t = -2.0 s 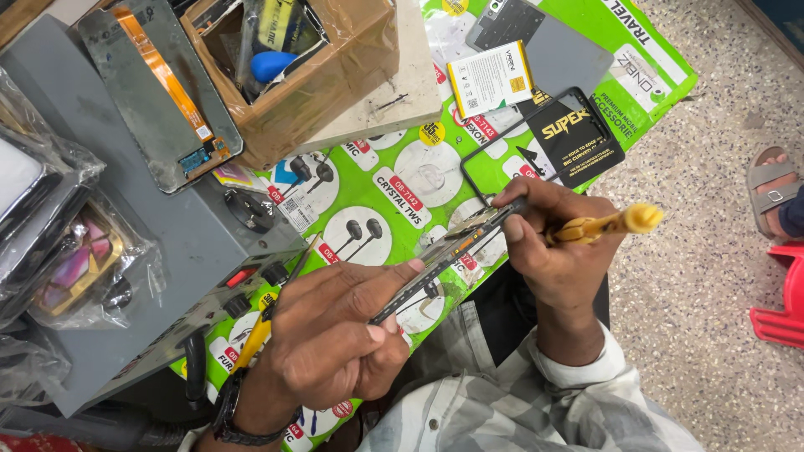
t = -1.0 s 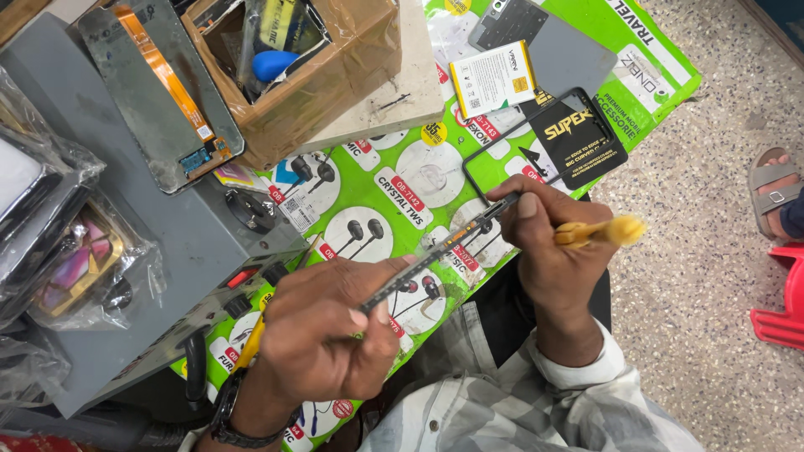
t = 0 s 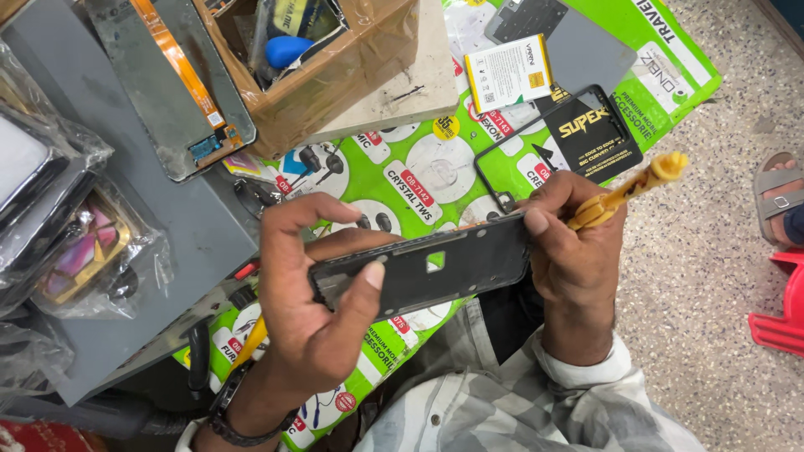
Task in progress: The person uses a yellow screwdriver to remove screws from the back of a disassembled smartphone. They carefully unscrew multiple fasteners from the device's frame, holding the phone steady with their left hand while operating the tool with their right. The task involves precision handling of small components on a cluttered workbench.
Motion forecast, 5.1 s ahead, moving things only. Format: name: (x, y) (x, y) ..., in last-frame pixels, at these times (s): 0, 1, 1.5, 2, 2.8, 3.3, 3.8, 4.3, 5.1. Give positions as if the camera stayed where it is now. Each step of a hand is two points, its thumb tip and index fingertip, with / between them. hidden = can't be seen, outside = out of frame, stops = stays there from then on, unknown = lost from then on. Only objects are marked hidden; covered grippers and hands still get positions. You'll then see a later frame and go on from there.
black smartphone frame: (421, 270) (417, 253) (413, 263) (423, 276) (428, 281) (394, 216) (393, 227) (392, 209) (394, 207)
yellow screwdriver: (613, 201) (491, 263) (501, 254) (535, 239) (574, 203) (515, 214) (588, 255) (493, 286) (502, 289)
left hand: (372, 265)/(339, 209) (381, 255)/(363, 199) (377, 256)/(360, 198) (380, 261)/(367, 195) (378, 257)/(368, 191) (369, 213)/(327, 153) (374, 192)/(360, 166) (378, 192)/(365, 167) (380, 189)/(367, 160)
right hand: (535, 214)/(540, 214) (452, 223)/(457, 202) (490, 206)/(501, 212) (484, 231)/(481, 208) (509, 200)/(512, 219) (469, 213)/(481, 228) (551, 224)/(525, 238) (466, 261)/(483, 253) (472, 263)/(490, 259)

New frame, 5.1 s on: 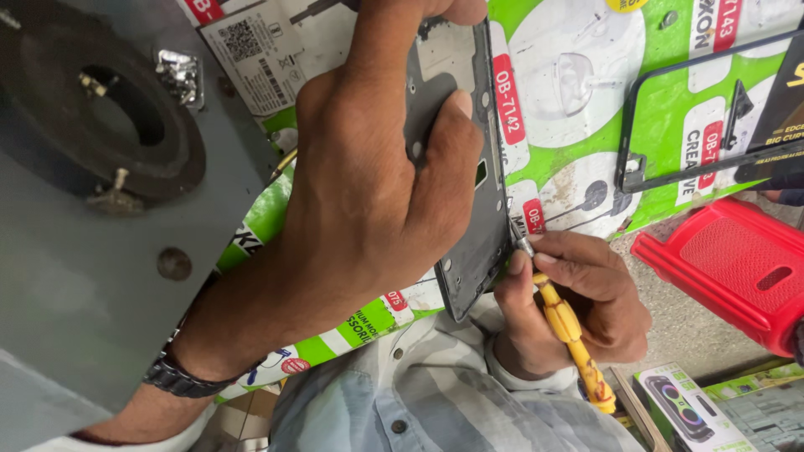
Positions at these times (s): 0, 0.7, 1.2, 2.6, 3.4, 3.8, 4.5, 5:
yellow screwdriver: (560, 319) (561, 326) (551, 309) (553, 319) (552, 276) (539, 279) (556, 289) (553, 290)
left hand: (440, 105)/(443, 14) (434, 91)/(417, 3) (446, 87)/(425, 39) (432, 95)/(411, 11) (429, 91)/(410, 28) (433, 98)/outside (415, 113)/(411, 23) (415, 110)/(407, 23)
right hand: (516, 252)/(550, 259) (516, 254)/(547, 268) (516, 242)/(547, 255) (509, 234)/(537, 250) (508, 211)/(536, 226) (504, 203)/(532, 221) (505, 200)/(540, 227) (507, 201)/(542, 226)

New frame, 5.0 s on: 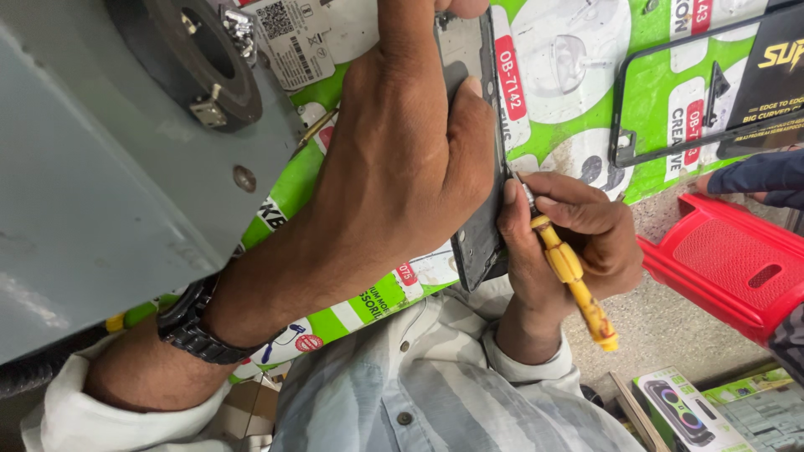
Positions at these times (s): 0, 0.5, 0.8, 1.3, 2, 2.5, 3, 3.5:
black smartphone frame: (490, 146) (489, 146) (485, 149) (481, 155) (480, 151) (482, 151) (489, 139) (486, 128)
yellow screwdriver: (563, 262) (549, 257) (548, 257) (547, 254) (554, 256) (572, 264) stops
left hand: (442, 90)/(445, 9) (442, 91)/(441, 11) (436, 92)/(435, 11) (442, 86)/(435, 16) (446, 87)/(433, 20) (448, 87)/(435, 17) (442, 102)/(448, 29) (438, 105)/(440, 32)
right hand: (517, 182)/(550, 204) (509, 180)/(542, 201) (507, 175)/(541, 203) (503, 176)/(537, 206) (504, 177)/(540, 209) (524, 181)/(563, 203) (528, 204)/(558, 210) (520, 200)/(551, 208)

